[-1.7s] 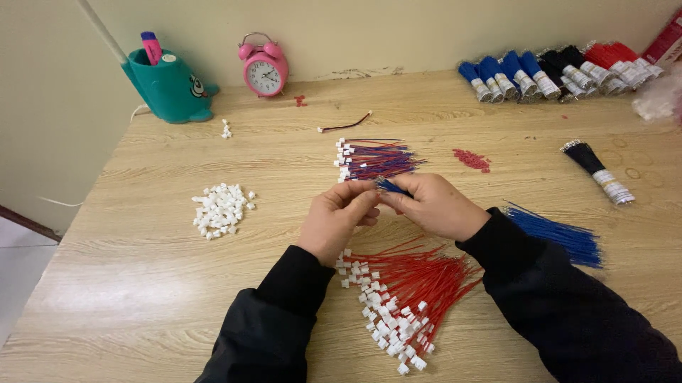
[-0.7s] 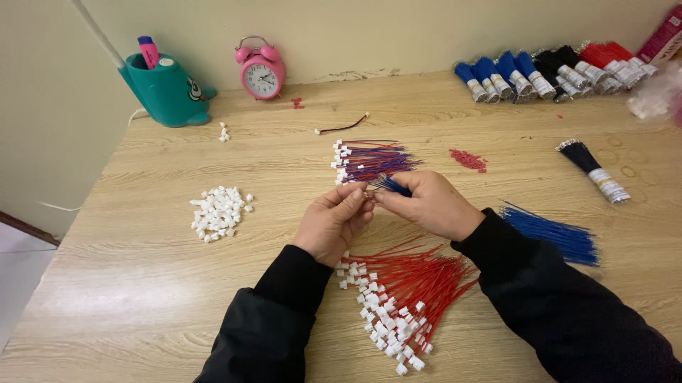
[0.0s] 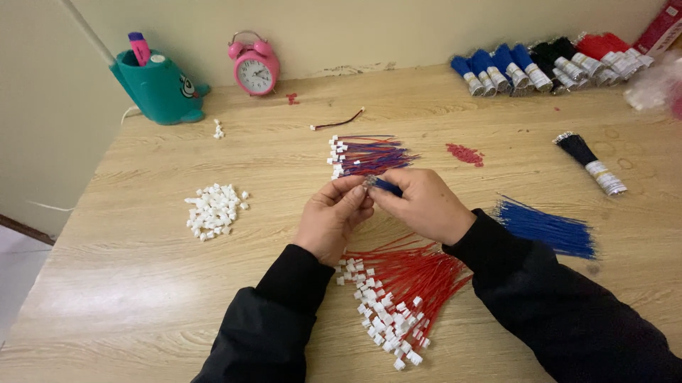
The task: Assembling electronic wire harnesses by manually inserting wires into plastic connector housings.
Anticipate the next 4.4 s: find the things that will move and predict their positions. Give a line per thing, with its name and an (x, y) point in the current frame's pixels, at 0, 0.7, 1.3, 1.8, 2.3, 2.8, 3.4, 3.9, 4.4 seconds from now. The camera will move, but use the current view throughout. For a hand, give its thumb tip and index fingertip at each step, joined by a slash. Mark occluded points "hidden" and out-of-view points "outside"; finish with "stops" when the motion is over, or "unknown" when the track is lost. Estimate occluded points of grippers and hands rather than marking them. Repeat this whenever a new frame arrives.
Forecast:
small bunch of blue wires: (386, 186) (398, 167) (389, 195) (383, 203) (395, 198) (396, 198) (394, 202) stops
red wire with white connector: (368, 188) (367, 203) hidden hidden hidden hidden hidden hidden hidden
red wire with white connector: hidden (376, 244) (378, 242) (371, 210) stops
left hand: (361, 190)/(362, 181) (345, 220)/(348, 204) (354, 245)/(352, 236) (368, 213)/(370, 203) (369, 210)/(369, 204) (364, 207)/(365, 191) (363, 205)/(363, 187) (366, 208)/(366, 188) (372, 205)/(368, 186)
right hand: (372, 191)/(374, 195) (391, 174)/(387, 186) (383, 200)/(380, 210) (378, 208)/(380, 217) (383, 206)/(382, 211) (384, 201)/(381, 200) (386, 211)/(386, 207) (385, 213)/(389, 210) (383, 206)/(378, 206)

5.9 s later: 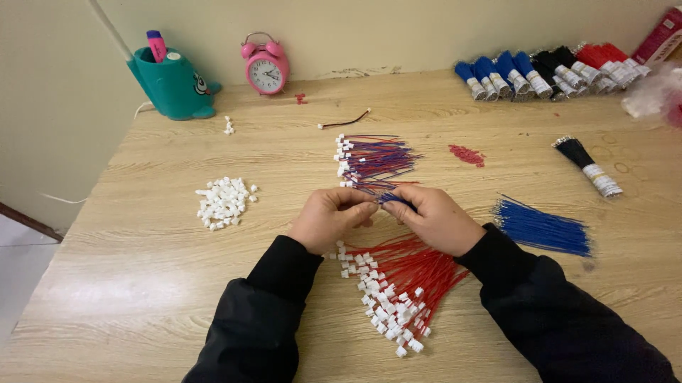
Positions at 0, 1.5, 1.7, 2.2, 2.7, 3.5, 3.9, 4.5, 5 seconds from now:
small bunch of blue wires: (391, 198) (400, 193) (401, 194) (403, 196) (403, 197) (398, 199) (424, 168) (392, 187) (391, 194)
red wire with white connector: (380, 206) (376, 200) (376, 201) (378, 202) (378, 204) (379, 203) (376, 186) hidden hidden
left hand: (374, 209)/(377, 200) (373, 205)/(372, 185) (374, 205)/(373, 185) (374, 208)/(374, 186) (375, 208)/(373, 188) (378, 208)/(376, 189) (349, 194)/(353, 175) (347, 240)/(346, 233) (354, 241)/(358, 233)
right hand: (387, 201)/(390, 212) (390, 193)/(386, 189) (391, 201)/(390, 197) (391, 205)/(393, 202) (394, 206)/(394, 205) (389, 205)/(390, 204) (412, 170)/(404, 169) (395, 190)/(392, 197) (390, 196)/(388, 203)

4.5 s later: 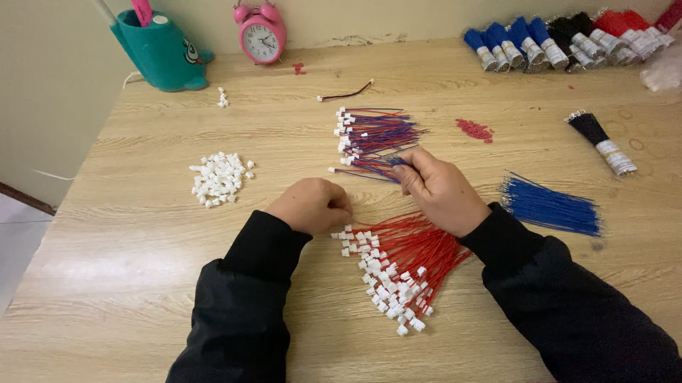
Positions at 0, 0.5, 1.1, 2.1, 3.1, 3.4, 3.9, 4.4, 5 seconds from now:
small bunch of blue wires: (396, 162) (395, 169) (390, 176) (406, 173) (406, 173) (406, 173) (406, 175) (403, 178) (446, 125)
red wire with white connector: (368, 224) (371, 220) (380, 183) (383, 182) (381, 180) (381, 182) (382, 181) (383, 180) (384, 164)
left hand: (348, 218)/(347, 211) (355, 219)/(360, 211) (373, 186)/(375, 176) (377, 182)/(379, 176) (370, 180)/(376, 173) (370, 179)/(376, 172) (373, 181)/(378, 173) (377, 181)/(379, 174) (353, 168)/(355, 154)
right hand: (399, 166)/(396, 173) (394, 172)/(392, 179) (393, 181)/(390, 185) (388, 182)/(385, 174) (400, 181)/(397, 175) (394, 181)/(394, 181) (395, 181)/(395, 180) (391, 183)/(396, 183) (434, 132)/(425, 141)

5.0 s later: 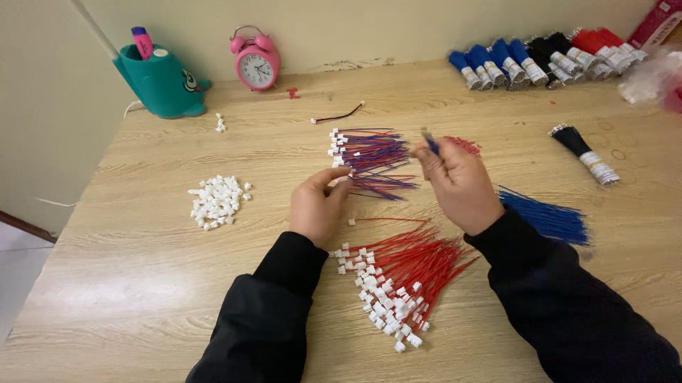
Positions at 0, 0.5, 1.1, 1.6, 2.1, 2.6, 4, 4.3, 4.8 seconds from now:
small bunch of blue wires: (432, 144) (394, 182) (393, 193) (402, 188) (401, 188) (402, 186) (398, 190) (411, 172) (366, 170)
red wire with white connector: (386, 219) (377, 208) (379, 202) (380, 196) (379, 195) (378, 194) (378, 192) (376, 188) hidden
left hand: (347, 186)/(349, 173) (355, 220)/(355, 214) (370, 201)/(372, 196) (368, 195)/(372, 189) (372, 195)/(374, 191) (369, 193)/(373, 191) (374, 189)/(377, 189) (356, 185)/(357, 178) (355, 248)/(351, 234)
right hand: (420, 151)/(414, 159) (391, 183)/(388, 193) (382, 197)/(382, 201) (389, 195)/(385, 193) (383, 193)/(381, 194) (381, 195)/(380, 190) (384, 195)/(385, 197) (402, 172)/(393, 178) (360, 176)/(368, 178)

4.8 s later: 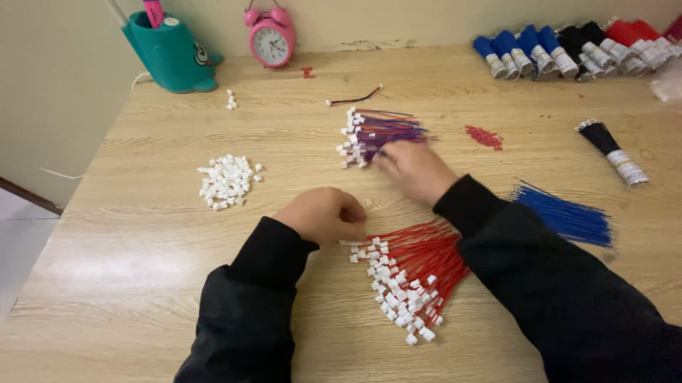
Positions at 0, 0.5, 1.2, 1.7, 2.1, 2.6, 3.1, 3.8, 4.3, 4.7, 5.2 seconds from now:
small bunch of blue wires: (384, 155) (398, 181) (400, 184) (413, 174) (410, 179) (410, 179) (406, 183) (409, 178) stops
red wire with white connector: hidden (385, 222) (389, 193) (393, 191) (387, 186) (387, 184) stops
left hand: (368, 236)/(364, 221) (368, 221)/(365, 212) (379, 190)/(382, 186) (375, 181)/(377, 177) (375, 177)/(380, 176) stops
right hand: (377, 162)/(385, 164) (390, 183)/(400, 205) (394, 189)/(392, 195) (400, 181)/(397, 180) (398, 184)/(396, 187) (398, 185)/(397, 186) (395, 187)/(396, 191) (399, 182)/(404, 184) stops

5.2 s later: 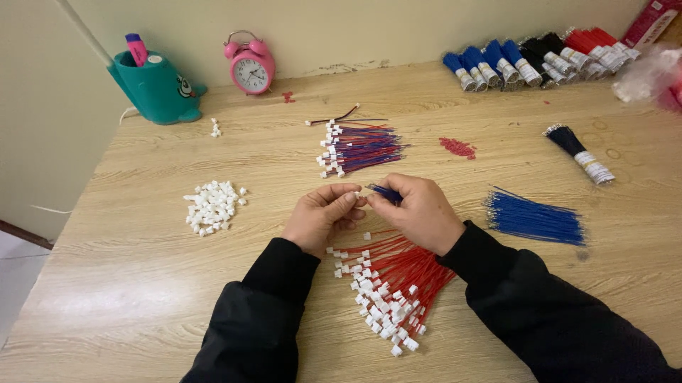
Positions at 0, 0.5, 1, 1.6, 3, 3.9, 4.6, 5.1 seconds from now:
small bunch of blue wires: (386, 193) (385, 195) (383, 195) (402, 155) (396, 187) (394, 184) (389, 191) (387, 190)
red wire with white connector: (362, 196) (364, 196) (366, 199) (361, 174) hidden hidden hidden hidden
red wire with white connector: (383, 232) (383, 232) (383, 232) (383, 232) (371, 197) stops
left hand: (355, 195)/(360, 189) (357, 196)/(360, 190) (362, 201)/(363, 194) (366, 221)/(363, 197) (358, 197)/(363, 186) stops
right hand: (373, 198)/(377, 200) (373, 200)/(380, 202) (374, 199)/(375, 200) (396, 161)/(392, 172) (381, 195)/(378, 192) (380, 196)/(379, 192) stops

